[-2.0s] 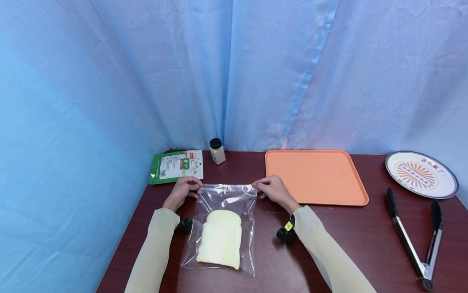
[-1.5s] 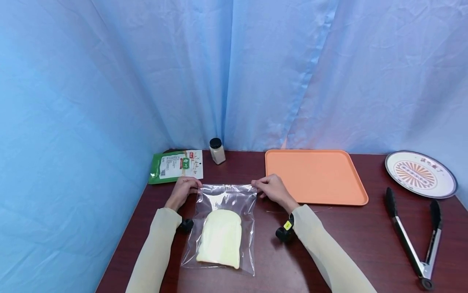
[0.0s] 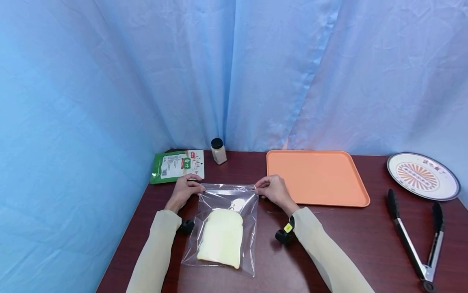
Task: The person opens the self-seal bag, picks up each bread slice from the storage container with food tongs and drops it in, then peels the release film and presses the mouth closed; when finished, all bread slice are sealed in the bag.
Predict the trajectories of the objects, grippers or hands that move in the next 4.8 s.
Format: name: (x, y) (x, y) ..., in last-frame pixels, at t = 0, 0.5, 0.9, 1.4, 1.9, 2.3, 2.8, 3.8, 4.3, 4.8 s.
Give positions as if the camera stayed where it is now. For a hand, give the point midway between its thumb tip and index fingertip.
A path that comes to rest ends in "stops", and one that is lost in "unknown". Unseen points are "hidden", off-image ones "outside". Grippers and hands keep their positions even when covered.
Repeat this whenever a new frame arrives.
right hand: (258, 188) (259, 185) (260, 184) (262, 175) (230, 182) (218, 186) (218, 187) (240, 187) (252, 186) (256, 186)

